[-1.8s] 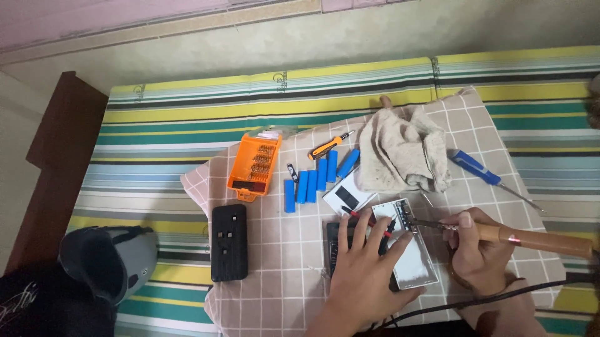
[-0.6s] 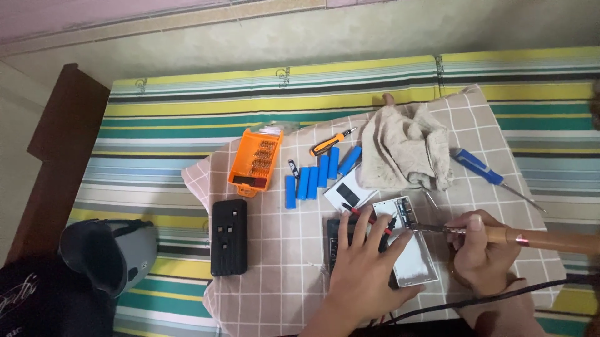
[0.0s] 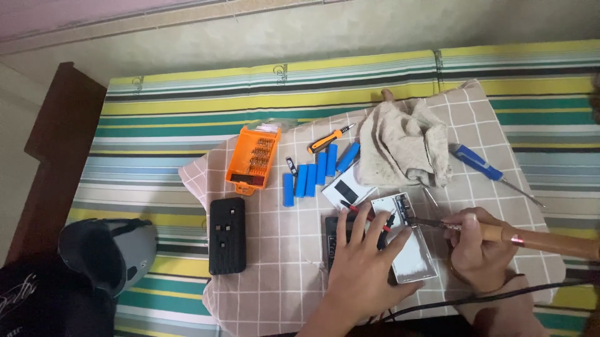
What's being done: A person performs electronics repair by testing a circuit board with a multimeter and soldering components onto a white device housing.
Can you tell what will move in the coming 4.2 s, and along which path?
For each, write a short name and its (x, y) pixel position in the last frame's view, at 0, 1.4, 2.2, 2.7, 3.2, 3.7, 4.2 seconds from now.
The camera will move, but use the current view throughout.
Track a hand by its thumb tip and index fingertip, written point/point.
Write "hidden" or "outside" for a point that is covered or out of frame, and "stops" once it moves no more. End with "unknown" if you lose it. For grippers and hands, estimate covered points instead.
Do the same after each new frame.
wooden-handled soldering iron: (504, 235) (480, 283) (490, 281) (491, 276) stops
right hand: (469, 216)/(447, 220) (447, 251)/(439, 248) (456, 247)/(444, 248) (456, 245)/(442, 244) (454, 243)/(441, 240) (458, 244)/(443, 243) (460, 245)/(443, 243)

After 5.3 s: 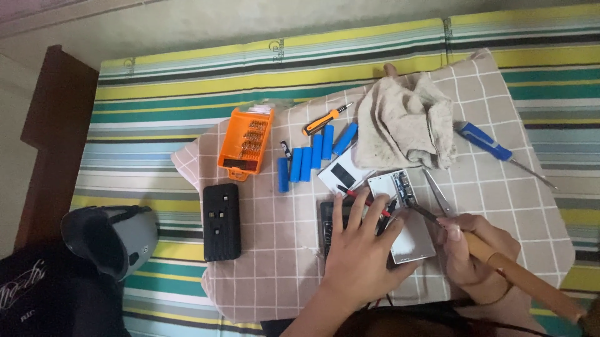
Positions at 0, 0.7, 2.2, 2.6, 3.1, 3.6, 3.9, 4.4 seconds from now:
wooden-handled soldering iron: (491, 256) (494, 261) (506, 213) (497, 223) (496, 192) (499, 170) (499, 171) (502, 177)
right hand: (453, 223)/(443, 222) (459, 226)/(444, 228) (473, 189)/(454, 205) (454, 194)/(443, 209) (447, 178)/(448, 207) (463, 156)/(449, 180) (463, 156)/(457, 183) (470, 161)/(457, 177)

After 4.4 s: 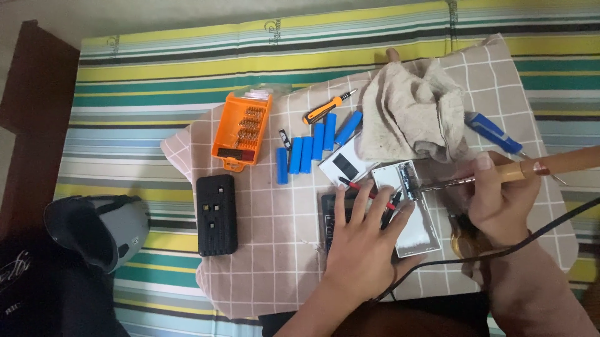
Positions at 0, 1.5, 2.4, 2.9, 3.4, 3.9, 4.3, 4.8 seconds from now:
wooden-handled soldering iron: (514, 171) (449, 176) (430, 171) stops
right hand: (481, 154)/(465, 171) (419, 181)/(413, 149) (423, 175)/(400, 158) (421, 176)/(404, 160) (413, 182)/(406, 160) (409, 182)/(407, 161) (408, 181)/(406, 160) (408, 179)/(401, 157)

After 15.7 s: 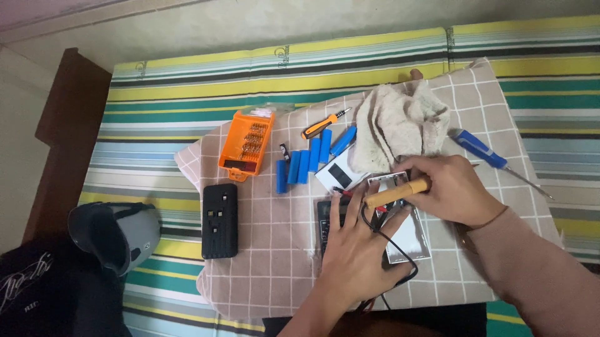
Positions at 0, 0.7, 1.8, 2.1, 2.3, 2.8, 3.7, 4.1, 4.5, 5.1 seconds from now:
wooden-handled soldering iron: (418, 185) (418, 185) (418, 185) (419, 184) (441, 184) (510, 245) (474, 264) (476, 265) (476, 263) (484, 266)
white device housing with circuit board: (399, 217) (399, 217) (398, 217) (398, 218) (394, 221) (374, 224) stops
black multimeter with red and black probes: (345, 235) (345, 235) (345, 235) (345, 235) (345, 235) (318, 245) (308, 246) stops
left hand: (411, 265)/(408, 208) (412, 265)/(408, 208) (411, 266)/(407, 208) (412, 267)/(408, 206) (412, 268)/(406, 209) (373, 259)/(351, 205) (343, 242)/(355, 214) (339, 247)/(353, 213) (338, 246)/(350, 211) (335, 244)/(345, 208)
right hand: (401, 192)/(394, 171) (402, 191)/(397, 171) (399, 190)/(397, 170) (405, 191)/(400, 168) (411, 189)/(416, 166) (482, 213)/(473, 196) (439, 228)/(433, 235) (439, 227)/(433, 233) (439, 226)/(437, 241) (450, 231)/(440, 229)

